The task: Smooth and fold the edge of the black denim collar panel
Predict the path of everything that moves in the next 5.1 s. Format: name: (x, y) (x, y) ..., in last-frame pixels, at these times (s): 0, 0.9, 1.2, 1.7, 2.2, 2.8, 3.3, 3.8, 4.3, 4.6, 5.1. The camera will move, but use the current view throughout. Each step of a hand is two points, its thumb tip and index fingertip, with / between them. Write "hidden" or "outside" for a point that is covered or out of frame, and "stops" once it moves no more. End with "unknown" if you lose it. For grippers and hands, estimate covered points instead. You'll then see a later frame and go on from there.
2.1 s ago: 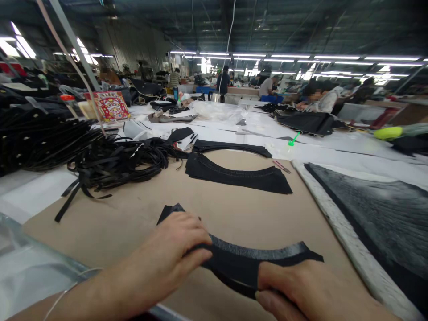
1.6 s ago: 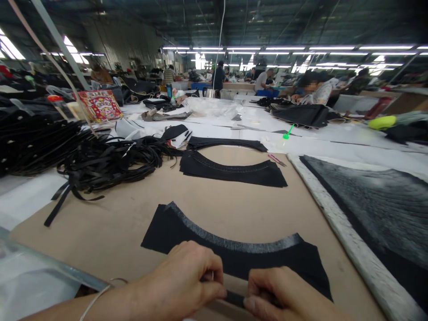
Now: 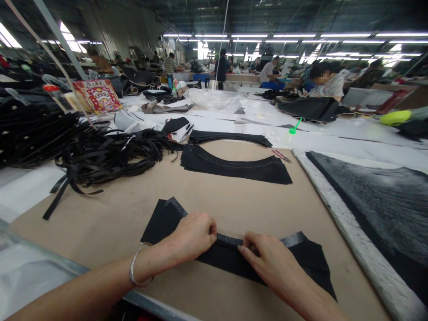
black denim collar panel: (230, 258) (230, 257) (230, 257) (231, 257) (230, 256) (240, 260) (233, 257) (232, 256) stops
left hand: (211, 236)/(214, 242) (211, 235)/(214, 240) (210, 235)/(213, 240) (212, 233)/(214, 239) (212, 234)/(213, 238) (229, 258)/(240, 256) (221, 265)/(251, 253) (225, 265)/(255, 254) (227, 265)/(254, 254) (231, 263)/(253, 254) (242, 266)/(256, 254)
right hand: (243, 245)/(247, 255) (243, 244)/(247, 254) (244, 245)/(247, 254) (245, 245)/(247, 252) (245, 247)/(249, 246) (246, 247)/(251, 244) (278, 251)/(285, 259) (281, 248)/(285, 257) (278, 247)/(283, 254) (292, 245)/(298, 249) (304, 245)/(306, 251)

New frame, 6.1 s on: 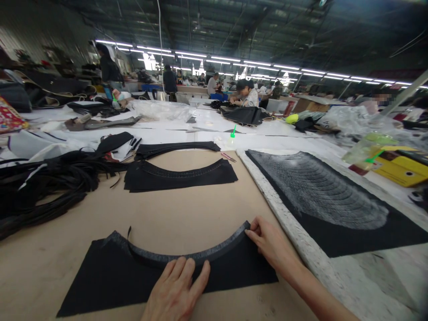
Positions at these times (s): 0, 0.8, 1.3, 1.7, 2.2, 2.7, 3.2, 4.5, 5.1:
black denim collar panel: (183, 276) (177, 278) (184, 278) (187, 276) (187, 275) (182, 278) (180, 276) (168, 279) (167, 276)
narrow black fabric strip: (189, 261) (179, 265) (183, 264) (185, 263) (185, 262) (180, 264) (178, 263) (169, 263) (169, 262)
left hand: (198, 285)/(207, 263) (151, 265)/(164, 258) (146, 260)/(141, 261) (140, 260)/(141, 261) (143, 258)/(141, 255) (125, 251)/(124, 253) (123, 247)/(124, 245) (112, 242)/(114, 239) (110, 241)/(113, 235)
right hand: (249, 230)/(250, 233) (192, 273)/(179, 265) (198, 275)/(177, 267) (198, 273)/(178, 266) (196, 274)/(176, 264) (168, 281)/(147, 265) (170, 275)/(148, 264) (142, 276)/(125, 255) (142, 273)/(125, 257)

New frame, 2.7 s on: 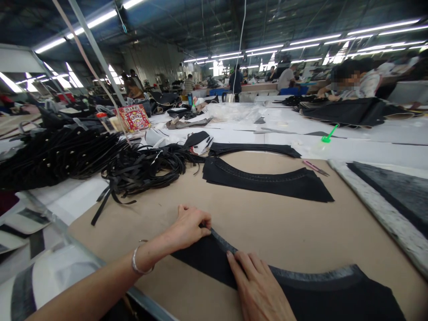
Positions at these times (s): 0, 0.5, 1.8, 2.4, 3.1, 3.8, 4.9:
black denim collar panel: (264, 288) (261, 285) (248, 279) (245, 275) (239, 275) (238, 272) (235, 271)
narrow black fabric strip: (261, 272) (258, 269) (248, 264) (247, 262) (244, 262) stops
left hand: (209, 231)/(209, 233) (207, 228)/(208, 226) (200, 220)/(202, 218) (197, 218)/(201, 214) (192, 220)/(202, 221) (197, 218)/(202, 222) (182, 205)/(192, 212)
right hand: (246, 280)/(228, 254) (247, 276)/(228, 254) (222, 261)/(209, 234) (220, 258)/(207, 236) (221, 249)/(208, 232) (209, 227)/(204, 224) (214, 237)/(203, 235)

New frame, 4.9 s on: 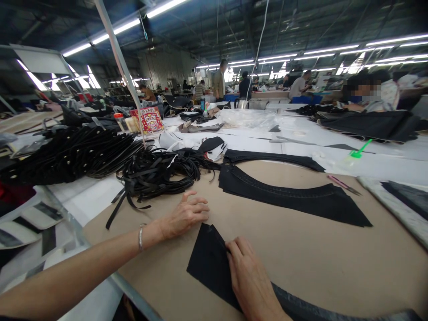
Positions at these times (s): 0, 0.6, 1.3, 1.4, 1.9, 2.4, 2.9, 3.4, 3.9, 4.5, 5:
black denim collar panel: (264, 303) (269, 310) (234, 289) (232, 289) (240, 294) (251, 315) outside outside outside outside outside
left hand: (200, 216)/(211, 224) (212, 235)/(224, 240) (201, 243)/(214, 242) (199, 235)/(210, 230) (210, 238)/(211, 242) (207, 251)/(202, 260) (210, 262)/(200, 271) (214, 268)/(209, 275) (208, 263)/(209, 271) (205, 269)/(200, 278) (206, 271)/(198, 278)
right hand: (236, 256)/(223, 253) (232, 250)/(226, 251) (218, 232)/(216, 233) (217, 232)/(216, 236) (219, 232)/(219, 235) (221, 246)/(216, 253) (227, 257)/(217, 266) (227, 258)/(223, 271) (223, 259)/(219, 264) (222, 263)/(217, 274) (222, 264)/(217, 275)

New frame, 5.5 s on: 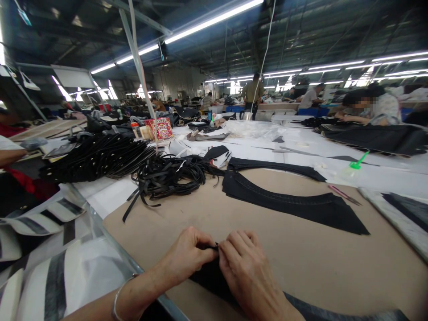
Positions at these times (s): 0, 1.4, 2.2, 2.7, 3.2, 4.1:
black denim collar panel: (254, 303) (249, 301) (248, 302) (250, 302) (248, 301) (245, 300)
left hand: (212, 256)/(212, 263) (213, 251)/(216, 246) (213, 242)/(216, 245) (211, 249)/(216, 244) (209, 250)/(216, 246) (211, 246)/(213, 245)
right hand: (223, 247)/(221, 260) (219, 244)/(221, 256) (221, 244)/(223, 257) (221, 246)/(221, 252) stops

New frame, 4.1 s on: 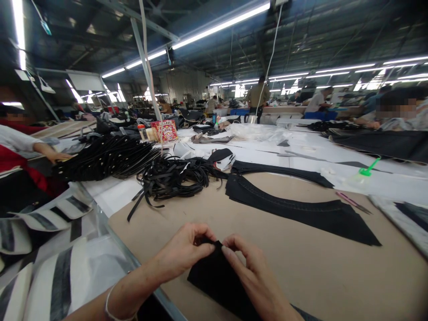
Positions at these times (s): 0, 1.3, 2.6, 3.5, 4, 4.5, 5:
left hand: (214, 249)/(216, 248) (214, 250)/(221, 255) (212, 249)/(216, 253) (215, 249)/(217, 254) (222, 245)/(220, 247) (225, 237)/(218, 246) (225, 235)/(216, 245)

